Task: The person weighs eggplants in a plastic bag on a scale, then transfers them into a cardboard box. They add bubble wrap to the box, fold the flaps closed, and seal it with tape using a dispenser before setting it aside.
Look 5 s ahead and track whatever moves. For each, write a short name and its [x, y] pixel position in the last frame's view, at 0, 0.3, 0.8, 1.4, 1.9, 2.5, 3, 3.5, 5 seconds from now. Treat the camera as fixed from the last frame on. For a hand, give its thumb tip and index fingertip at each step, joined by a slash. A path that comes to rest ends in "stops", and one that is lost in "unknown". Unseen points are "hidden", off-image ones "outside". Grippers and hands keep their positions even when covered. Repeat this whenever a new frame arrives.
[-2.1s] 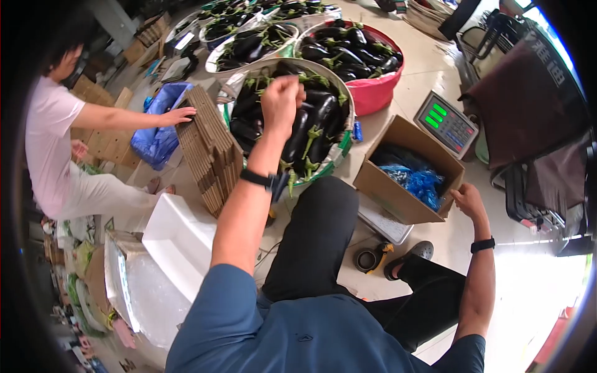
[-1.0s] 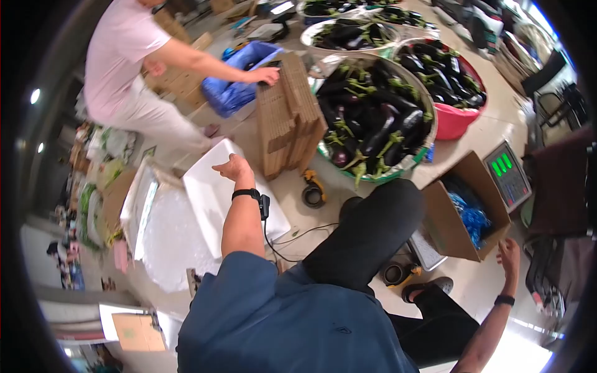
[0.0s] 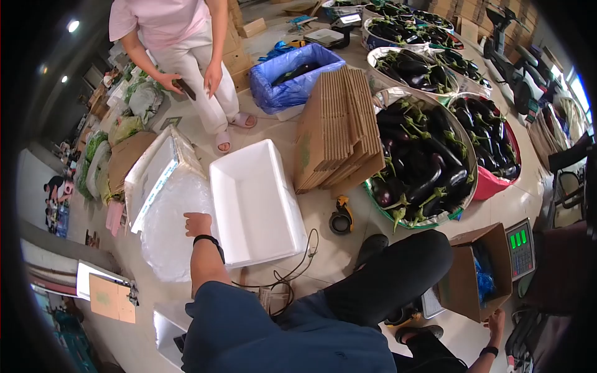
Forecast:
roll of bubble wrap: [174, 227] [174, 222] [152, 160] hidden hidden hidden outside outside outside
left hand: [202, 219]/[188, 216] [186, 209]/[184, 210] [175, 106]/[176, 100] unknown
right hand: [491, 309]/[489, 310] [491, 307]/[490, 306] [496, 308]/[494, 307] [542, 323]/[558, 316] unknown

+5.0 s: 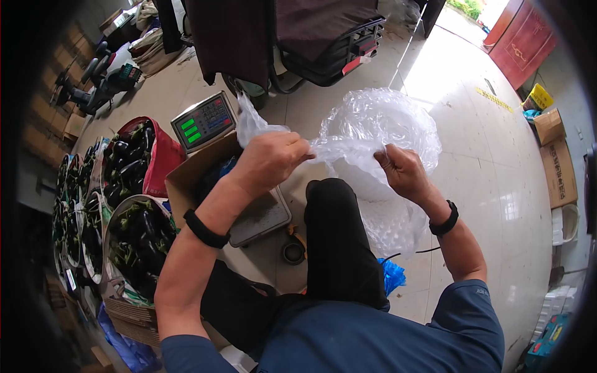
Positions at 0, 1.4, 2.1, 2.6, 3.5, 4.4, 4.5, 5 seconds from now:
roll of bubble wrap: [382, 140] [369, 138] stops
sheet of bubble wrap: [261, 131] [188, 150] [145, 184] [160, 181] [204, 183] [185, 190] stops
brown cardboard box: [207, 177] [207, 177] [207, 177] [207, 177] [207, 177] [210, 184] [209, 184] [208, 189]
left hand: [301, 156]/[303, 153] [136, 126]/[145, 136] [182, 177]/[182, 165] [129, 167]/[138, 165] [196, 203]/[190, 181] [221, 201]/[221, 180] [217, 191]/[210, 168] [214, 194]/[213, 181]
right hand: [375, 160]/[388, 164] [296, 139]/[303, 117] [195, 170]/[182, 159] [204, 164]/[187, 162] [221, 197]/[213, 183] [235, 184]/[237, 174] [235, 186]/[235, 174] [226, 208]/[232, 192]

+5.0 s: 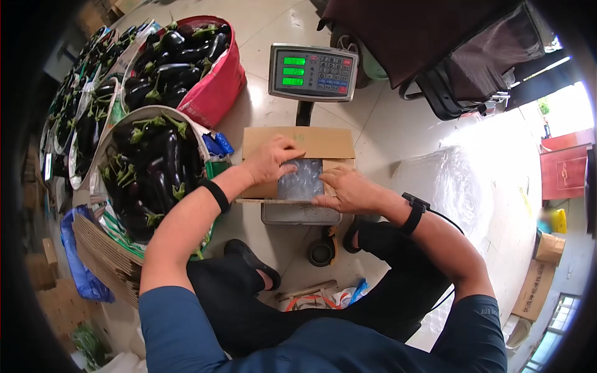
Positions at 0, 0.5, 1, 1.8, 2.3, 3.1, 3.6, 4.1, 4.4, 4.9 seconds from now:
yellow tape dispenser: [323, 249] [323, 249] [323, 249] [391, 217] [324, 152] [310, 151] [309, 151] [315, 150] [291, 155] [270, 157]
left hand: [294, 170]/[302, 154] [311, 168]/[312, 142] [311, 162]/[314, 139] [313, 135]/[305, 130] [304, 139]/[301, 133] [286, 141]/[271, 132] [275, 146]/[279, 153] [239, 138]/[242, 146] [220, 161]/[224, 167] [223, 166]/[222, 171]
right hand: [316, 205]/[323, 183] [322, 159]/[330, 139] [327, 257]/[331, 253] [398, 216]/[402, 205] [330, 168]/[338, 141] [323, 166]/[336, 128] [323, 167]/[335, 128] [329, 167]/[337, 130] [322, 164]/[320, 129] [309, 160]/[295, 131]

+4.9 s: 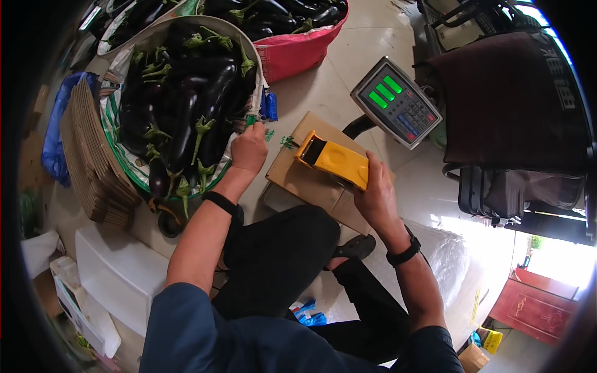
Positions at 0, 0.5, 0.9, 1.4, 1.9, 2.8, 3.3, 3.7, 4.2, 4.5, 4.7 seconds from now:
yellow tape dispenser: [334, 160] [351, 177] [351, 178] [339, 174] stops
left hand: [267, 130]/[262, 134] [281, 157]/[280, 163] [257, 141]/[259, 147] [256, 150]/[254, 153] [287, 161]/[286, 163] unknown
right hand: [358, 183]/[368, 151] [375, 190]/[383, 166] [372, 190]/[379, 165] [366, 186]/[367, 157] [363, 188]/[365, 157] [363, 186]/[367, 161] stops

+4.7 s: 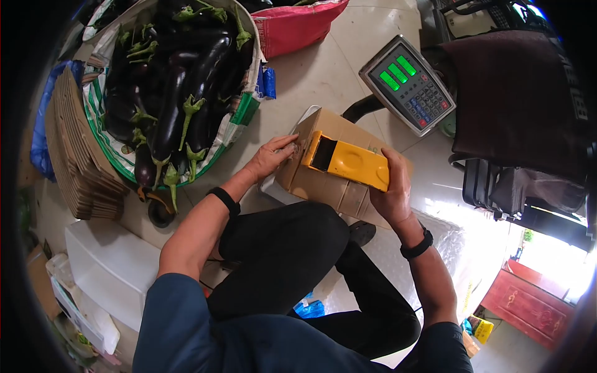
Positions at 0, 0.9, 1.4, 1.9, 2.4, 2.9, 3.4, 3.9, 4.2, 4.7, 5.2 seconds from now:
brown cardboard box: [338, 168] [348, 168] [353, 168] [352, 168] [357, 173] [357, 176] [351, 176] [358, 177] [358, 177] [350, 173] [356, 175]
yellow tape dispenser: [347, 161] [349, 161] [351, 162] [396, 178] [405, 186] [423, 202] [417, 202] [432, 211] [423, 210] [404, 203] [389, 195]
left hand: [292, 148]/[296, 137] [291, 147]/[295, 135] [307, 175]/[310, 124] [306, 176]/[327, 136] [344, 190]/[370, 141] [345, 191]/[372, 150] [381, 208]/[404, 176] [382, 208]/[406, 179] [381, 210]/[406, 179] [408, 218]/[422, 187] [324, 145]/[313, 105]
right hand: [374, 175]/[384, 148] [374, 177]/[385, 149] [379, 180]/[387, 150] [418, 194]/[425, 170] [425, 197]/[432, 180] [439, 212]/[447, 197] [430, 215]/[440, 199] [443, 221]/[454, 208] [436, 220]/[444, 208] [405, 210]/[414, 197] [390, 206]/[397, 190]

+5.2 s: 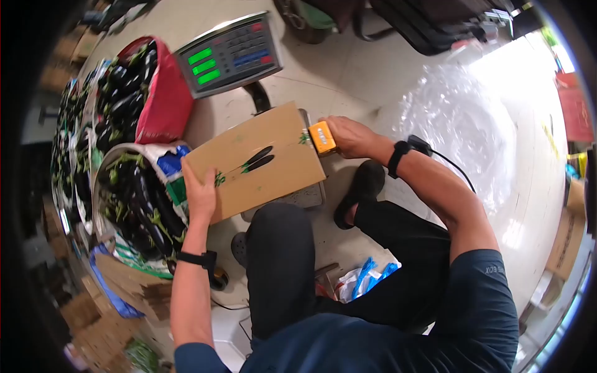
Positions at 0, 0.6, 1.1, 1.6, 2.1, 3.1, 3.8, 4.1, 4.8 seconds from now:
yellow tape dispenser: [322, 137] [337, 132] [336, 120] [343, 90] [340, 119] [322, 136] [326, 194] [331, 181] [330, 200]
left hand: [212, 171]/[185, 157] [212, 170]/[188, 155] [199, 168]/[189, 157] [196, 184]/[215, 180] [175, 172]/[195, 160] [197, 135]/[188, 129] [206, 134]/[193, 128] stops
right hand: [336, 143]/[323, 126] [325, 142]/[324, 136] [320, 145]/[319, 139] [344, 89]/[342, 91] [339, 124]/[325, 117] [320, 122]/[315, 118] [317, 185]/[318, 178] [313, 169]/[323, 170] [319, 183]/[319, 178]

